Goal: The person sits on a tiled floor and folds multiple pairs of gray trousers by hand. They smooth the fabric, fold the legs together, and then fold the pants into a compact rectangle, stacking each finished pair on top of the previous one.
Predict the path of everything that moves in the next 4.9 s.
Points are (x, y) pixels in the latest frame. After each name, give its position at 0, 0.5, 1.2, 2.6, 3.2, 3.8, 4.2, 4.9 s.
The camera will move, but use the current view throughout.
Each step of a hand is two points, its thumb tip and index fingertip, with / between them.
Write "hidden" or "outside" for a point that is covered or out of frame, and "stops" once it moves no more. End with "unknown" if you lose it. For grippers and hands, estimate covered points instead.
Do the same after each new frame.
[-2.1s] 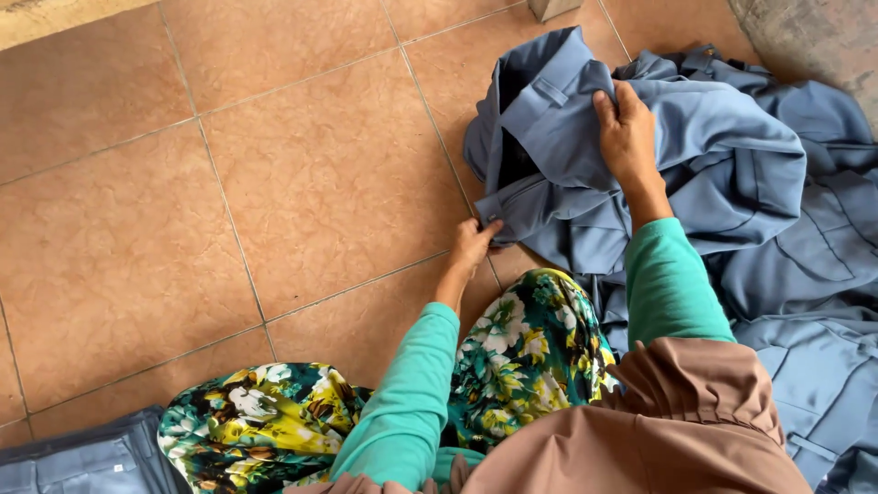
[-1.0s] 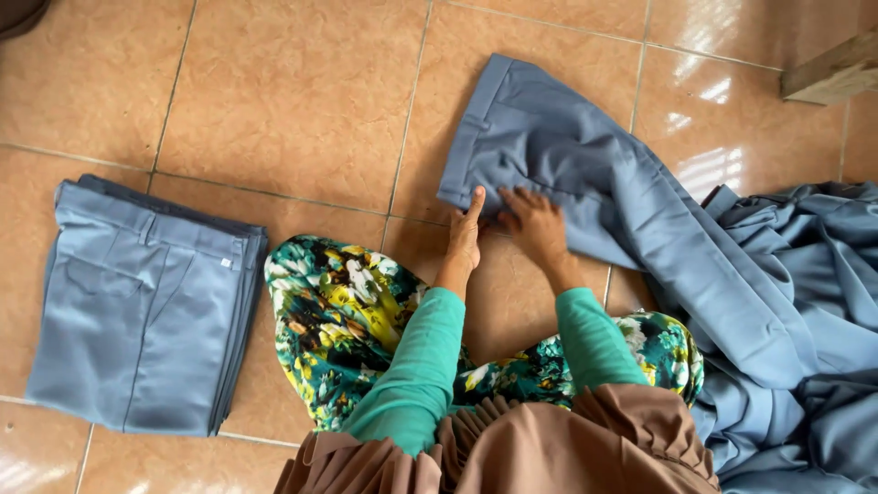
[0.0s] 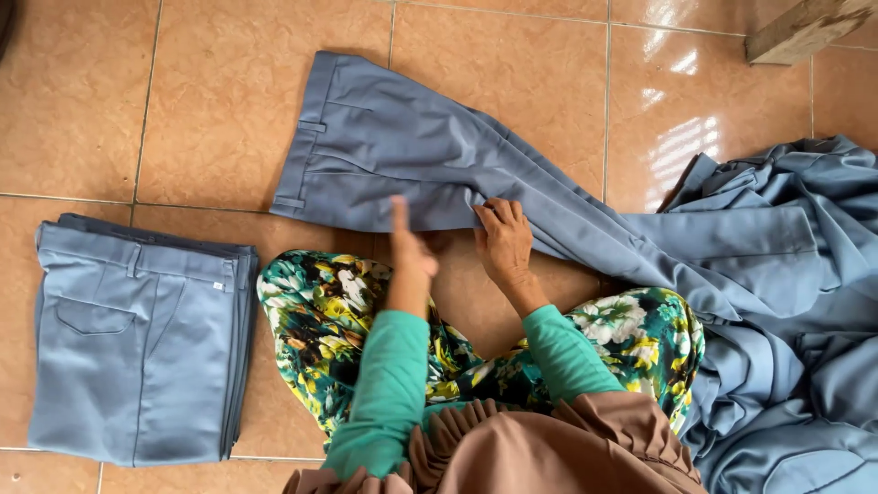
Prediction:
blue-gray trousers: (514, 185) (499, 183) (431, 169) (399, 173) (398, 151) (406, 152) stops
left hand: (391, 164)/(420, 213) (388, 180)/(406, 188) (416, 190)/(425, 198) (345, 169)/(343, 169) (305, 139)/(311, 165) (403, 206)/(383, 213) (430, 225)/(435, 211) (426, 213)/(422, 212)
right hand: (479, 224)/(476, 211) (514, 243)/(515, 229) (476, 213)/(477, 205) (643, 191)/(649, 178) (600, 207)/(639, 184) (596, 244)/(620, 229) (584, 253)/(609, 247) (625, 232)/(639, 226)

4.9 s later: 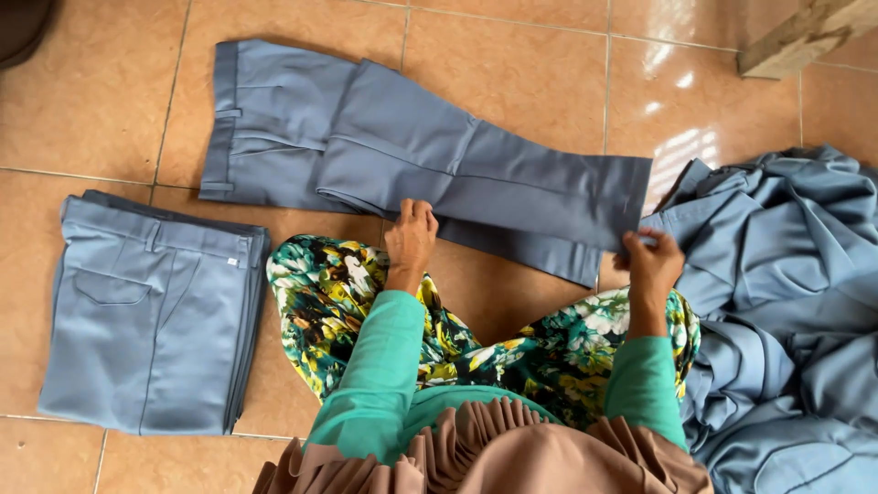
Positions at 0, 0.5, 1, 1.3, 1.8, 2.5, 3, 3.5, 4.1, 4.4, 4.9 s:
blue-gray trousers: (412, 158) (409, 150) (409, 154) (409, 154) (409, 154) (470, 162) (449, 161) (425, 165) stops
left hand: (429, 212)/(425, 211) (478, 212)/(479, 198) (460, 149)/(453, 126) (528, 174)/(534, 150) (479, 164)/(470, 140) (558, 212)/(551, 191) (542, 181)/(565, 182) (449, 187)/(433, 171) (474, 176)/(467, 153) (522, 168)/(520, 140) (480, 173)/(469, 146)
right hand: (617, 234)/(629, 230) (580, 223)/(597, 206) (580, 194)/(598, 177) (529, 181)/(541, 159) (595, 226)/(635, 216) (700, 181)/(700, 166) (580, 168)/(594, 148) (518, 180)/(526, 169) (555, 191)/(569, 169) (527, 172)/(541, 147) (599, 178)/(628, 165)

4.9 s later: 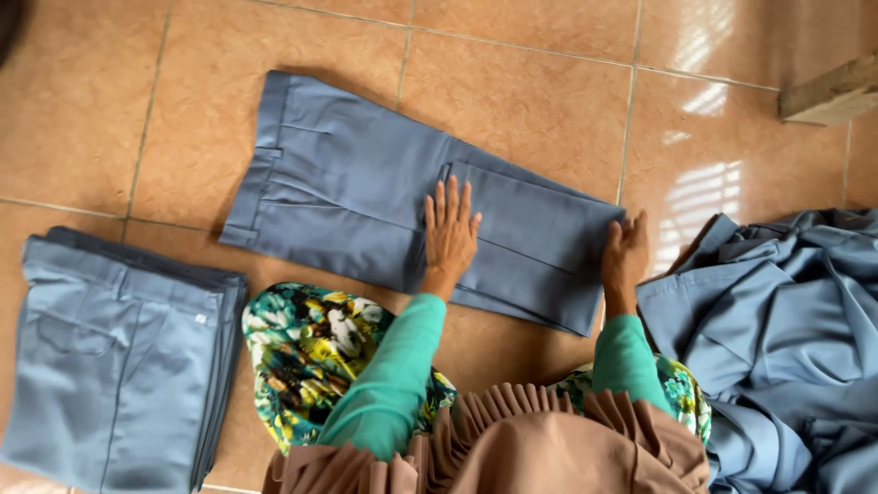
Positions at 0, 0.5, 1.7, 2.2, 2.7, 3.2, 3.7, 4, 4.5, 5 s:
blue-gray trousers: (418, 203) (425, 215) (476, 239) (487, 235) (480, 240) (440, 262) (445, 227) (459, 224) (471, 236) (471, 236)
left hand: (479, 215)/(468, 185) (468, 255)/(452, 232) (502, 337)/(498, 348) (403, 229)/(391, 230) (410, 260)/(383, 250) (398, 291)/(388, 271) (506, 272)/(507, 307) (438, 273)/(449, 276) (414, 259)/(406, 247) (446, 248)/(438, 222)
right hand: (610, 222)/(644, 209) (615, 274)/(618, 263) (514, 279)/(530, 255) (502, 291)/(521, 266) (483, 313)/(513, 275) (504, 343)/(490, 291) (505, 284)/(501, 282) (524, 273)/(524, 277) (559, 281)/(567, 262) (525, 262)/(547, 237)

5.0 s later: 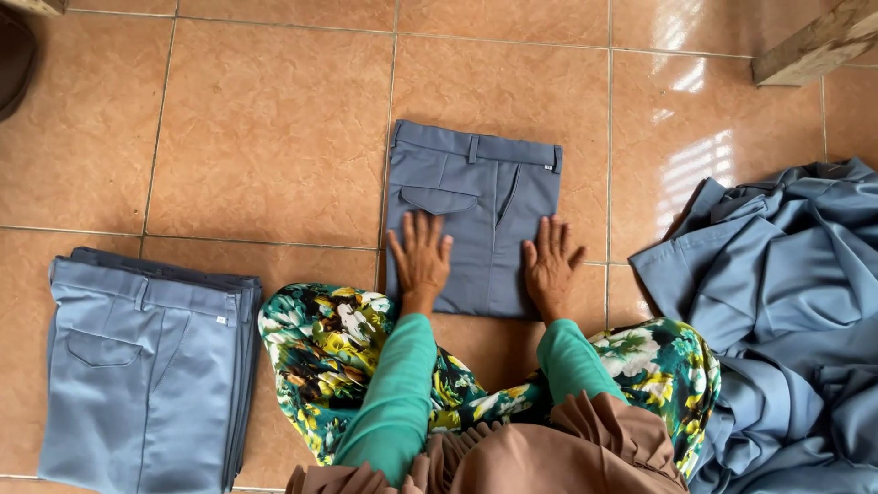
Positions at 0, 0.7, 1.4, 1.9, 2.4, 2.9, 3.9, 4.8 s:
blue-gray trousers: (472, 222) (473, 222) (471, 260) (465, 228) (76, 315) (138, 385) (145, 383) (145, 383)
left hand: (448, 239)/(438, 214) (495, 297)/(497, 314) (503, 324)/(489, 327) (432, 291)/(421, 268) (58, 430)/(43, 414) (151, 472)/(145, 471) (213, 359)/(170, 350) (291, 268)/(261, 253)
right hand: (526, 244)/(544, 219) (537, 252)/(570, 222) (545, 222)/(559, 230) (539, 166)/(550, 158) (119, 216)/(149, 168) (220, 327)/(240, 274) (214, 345)/(183, 320) (315, 266)/(304, 230)

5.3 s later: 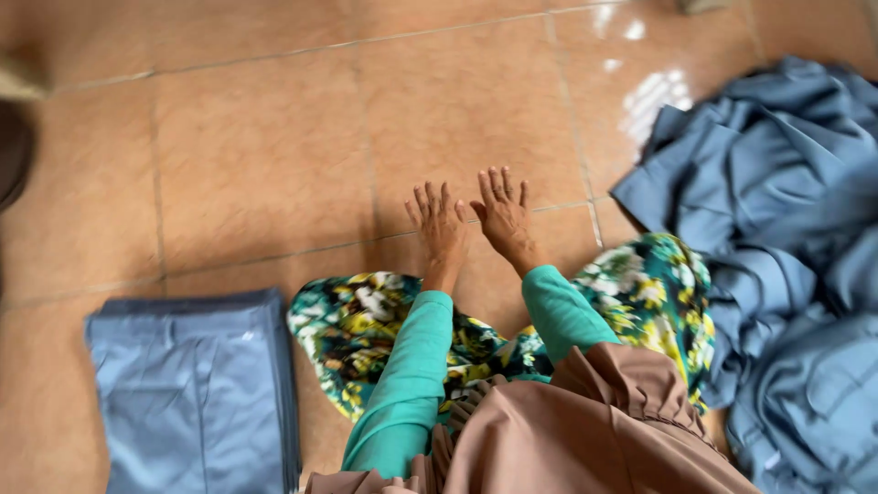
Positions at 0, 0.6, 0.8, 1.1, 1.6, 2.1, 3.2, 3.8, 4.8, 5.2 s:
blue-gray trousers: (809, 405) (809, 405) (809, 405) outside outside outside (841, 346) (758, 273) (563, 180) (553, 185)
left hand: (459, 203)/(443, 184) (732, 245)/(742, 218) (807, 336)/(819, 308) (806, 384)/(827, 316) (694, 244)/(707, 231) (705, 268)/(806, 292) (673, 186)/(648, 182) (570, 106)/(574, 79) (322, 180)/(308, 169) (379, 197)/(372, 236)
right hand: (471, 204)/(482, 173) (736, 255)/(779, 241) (868, 375)/outside (856, 396)/outside outside (873, 493)/(851, 481) (654, 237)/(673, 229) (632, 218)/(622, 193) (483, 228)/(465, 204) (478, 223)/(463, 200)

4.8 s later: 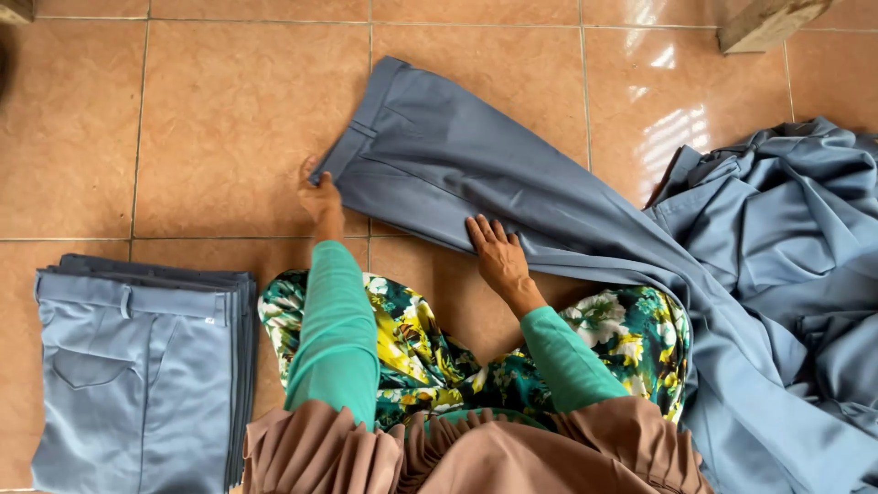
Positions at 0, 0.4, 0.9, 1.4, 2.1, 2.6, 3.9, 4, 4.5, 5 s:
blue-gray trousers: (576, 213) (564, 218) (530, 201) (447, 196) (403, 167) (400, 169) (373, 166) stops
left hand: (326, 167)/(313, 153) (383, 200)/(369, 236) (374, 194)/(378, 217) (343, 218)/(344, 243) (303, 176)/(326, 176) (372, 169)/(380, 183) (368, 212)/(336, 200) (406, 229)/(404, 212) (478, 188)/(478, 169) (414, 136)/(404, 114)
right hand: (485, 249)/(471, 220) (480, 242)/(469, 215) (490, 246)/(480, 229) (480, 247)/(473, 244) (515, 256)/(516, 254) (521, 265)/(527, 256) (577, 240)/(584, 228) (573, 240)/(585, 226) (546, 183)/(555, 162) (516, 168)/(530, 144)

